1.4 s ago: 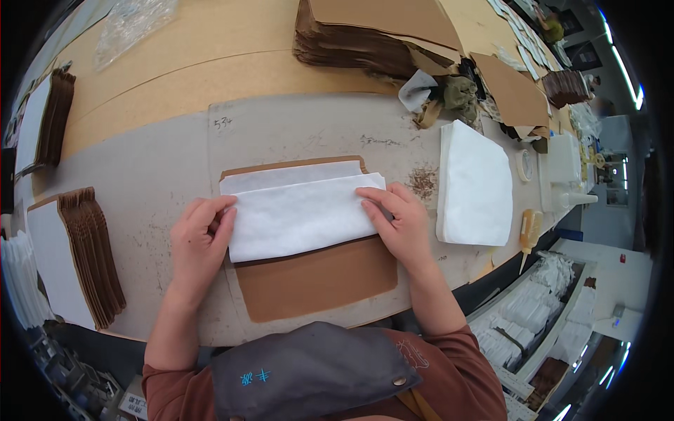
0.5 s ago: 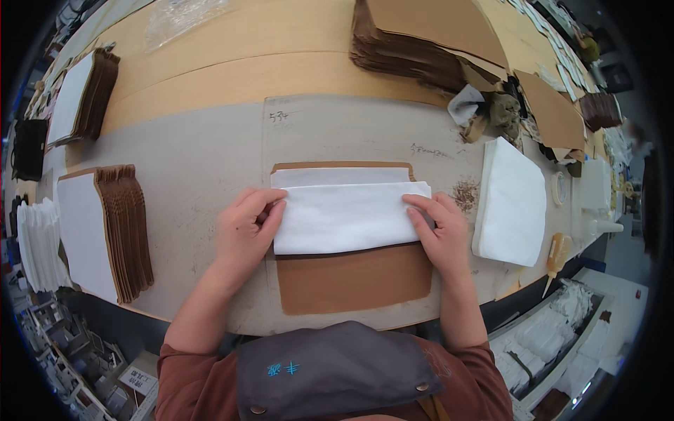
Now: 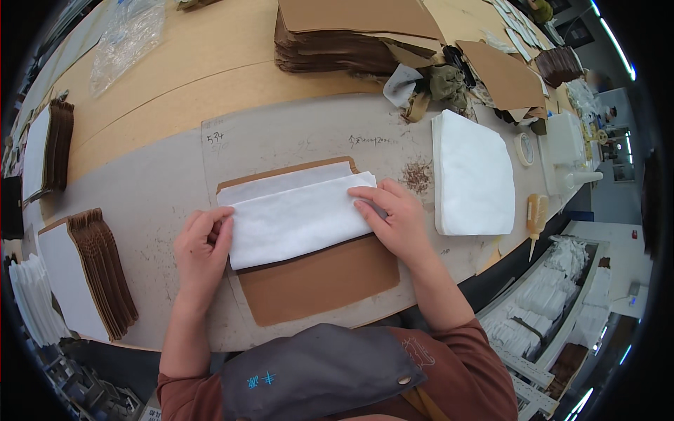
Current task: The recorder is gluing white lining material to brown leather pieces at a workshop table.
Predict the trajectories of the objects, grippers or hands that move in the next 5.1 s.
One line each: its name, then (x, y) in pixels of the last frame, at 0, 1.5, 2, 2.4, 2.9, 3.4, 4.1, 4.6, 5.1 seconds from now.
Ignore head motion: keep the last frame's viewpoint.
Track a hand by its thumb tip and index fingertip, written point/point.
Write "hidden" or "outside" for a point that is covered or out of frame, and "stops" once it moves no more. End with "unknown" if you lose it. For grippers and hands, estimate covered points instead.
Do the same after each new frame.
white lining sheet: (298, 218) (309, 214) (318, 210) (298, 216) (298, 232) (300, 246) stops
left hand: (226, 222)/(228, 214) (327, 221)/(336, 168) (322, 219)/(329, 164) (235, 245)/(220, 198) (243, 269)/(212, 218) (225, 269)/(227, 237) (245, 309)/(259, 296) (251, 317)/(266, 305) (249, 319)/(265, 307)
right hand: (360, 204)/(355, 194) (357, 210)/(353, 196) (365, 190)/(380, 172) (373, 202)/(376, 192) (396, 264)/(381, 264) (420, 229)/(413, 217) (400, 270)/(385, 263) (397, 272)/(385, 269) (386, 281)/(381, 275)

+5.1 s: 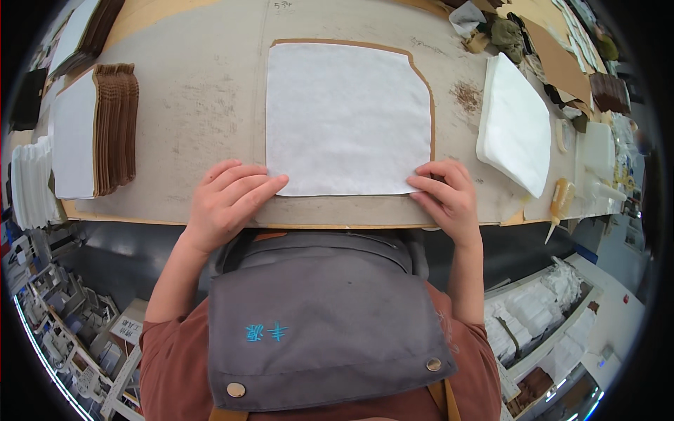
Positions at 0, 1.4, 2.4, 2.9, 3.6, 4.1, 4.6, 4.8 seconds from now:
white lining sheet: (348, 120) (351, 118) (351, 113) (356, 133) (353, 126) stops
left hand: (260, 192)/(284, 176) (373, 231)/(400, 185) (374, 222)/(403, 190) (386, 118)/(404, 72) (380, 76)/(395, 60) (379, 64)/(398, 56) (391, 151)/(418, 110) (392, 150)/(418, 105)
right hand: (417, 193)/(415, 181) (439, 202)/(446, 189) (417, 219)/(422, 196) stops

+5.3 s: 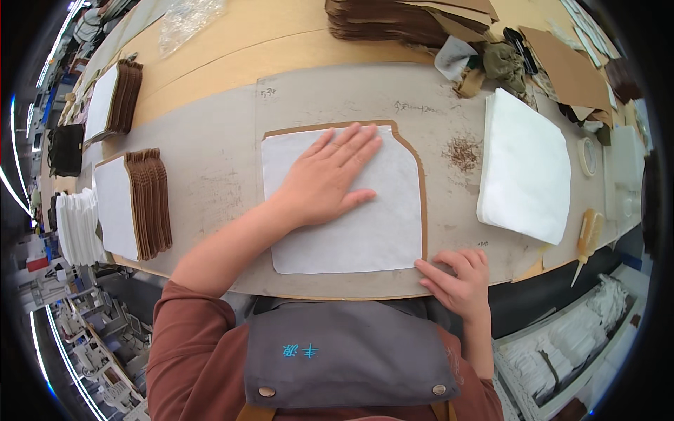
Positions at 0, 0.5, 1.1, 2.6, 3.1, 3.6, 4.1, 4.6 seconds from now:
white lining sheet: (343, 202) (343, 202) (343, 202) (349, 191) (336, 193) (317, 214) (299, 244) (286, 250)
brown leather piece: (345, 200) (345, 200) (345, 200) (351, 188) (339, 191) (321, 213) (303, 240) (290, 246)
left hand: (367, 193)/(375, 139) (336, 227)/(320, 168) (305, 251)/(275, 205) (283, 142)/(274, 118) (272, 136)/(276, 129) (213, 195)/(230, 177) (192, 226)/(215, 209) (192, 231)/(207, 210)
right hand: (424, 280)/(420, 264) (427, 272)/(423, 257) (415, 253)/(424, 230) (390, 251)/(419, 212) (384, 252)/(414, 215) (420, 213)/(428, 175) (416, 225)/(408, 205) (414, 229)/(403, 210)

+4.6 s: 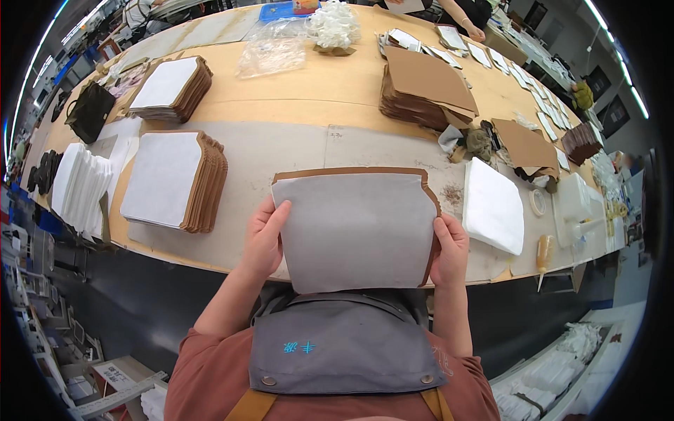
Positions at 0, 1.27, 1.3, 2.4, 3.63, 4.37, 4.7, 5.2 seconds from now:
white lining sheet: (356, 232) (345, 219) (346, 220) (157, 176) (164, 174) stops
brown leather piece: (358, 229) (348, 218) (348, 218) (160, 176) (167, 174) stops
left hand: (285, 202)/(299, 192) (286, 176)/(295, 181) (287, 182)/(296, 188) (133, 168)/(132, 163) (148, 141)/(146, 119) (293, 233)/(300, 220) (295, 232)/(302, 218) (298, 233)/(303, 212)
right hand: (436, 221)/(429, 212) (405, 205)/(399, 205) (404, 205)/(399, 204) (188, 175)/(185, 173) (449, 314)/(348, 291) (420, 98)/(421, 97) (423, 91)/(425, 92) (426, 102)/(431, 99)

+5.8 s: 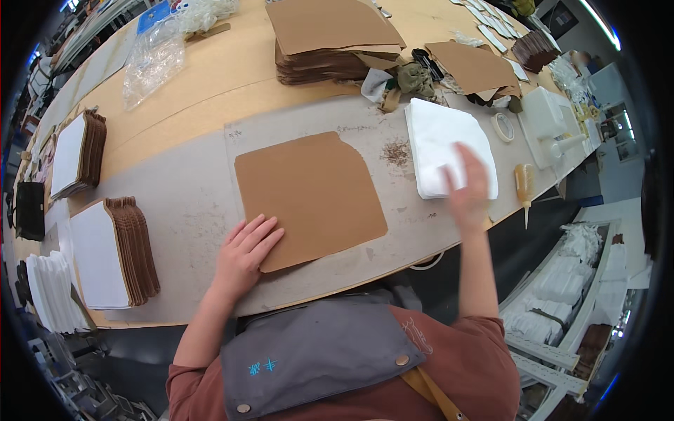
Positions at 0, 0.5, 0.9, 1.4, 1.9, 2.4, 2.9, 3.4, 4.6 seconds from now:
glue squeeze bottle: (524, 184) (525, 184) (512, 175) (409, 160) (399, 163) (410, 160) (399, 163) (390, 165) (297, 184)
left hand: (262, 248)/(278, 228) (262, 251)/(279, 234) (256, 254)/(271, 240) (248, 270)/(267, 253) (243, 236)/(248, 216) (244, 236)/(249, 216) unknown
right hand: (447, 173)/(460, 151) (518, 182)/(533, 188) (520, 181)/(500, 154) (408, 174)/(403, 142) (388, 169)/(402, 151) (399, 181)/(418, 149) (397, 170)/(404, 153) (385, 172)/(396, 155) (273, 222)/(289, 155)

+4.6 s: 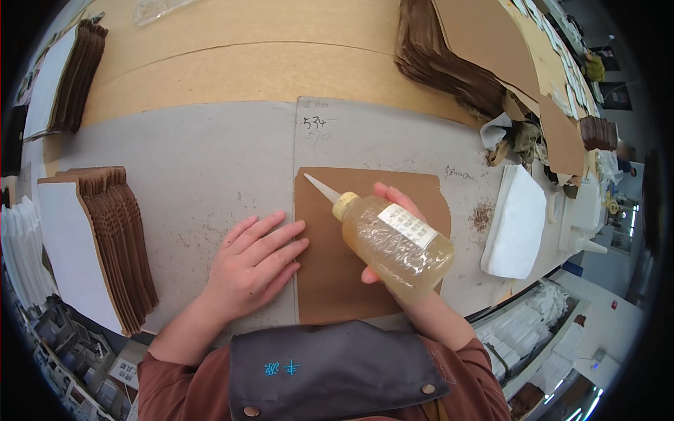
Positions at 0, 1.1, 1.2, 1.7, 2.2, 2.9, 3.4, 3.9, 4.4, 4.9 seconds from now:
glue squeeze bottle: (394, 244) (452, 263) (473, 257) (478, 246) (445, 233) (406, 210) (407, 204) (421, 197) (404, 208) (399, 244)
right hand: (345, 280)/(383, 185) (403, 284)/(452, 219) (446, 277)/(476, 217) (477, 262)/(474, 209) (438, 258)/(434, 185) (385, 251)/(380, 163) (391, 247)/(380, 155) (426, 231)/(393, 155) (398, 248)/(381, 163) (400, 291)/(365, 198)

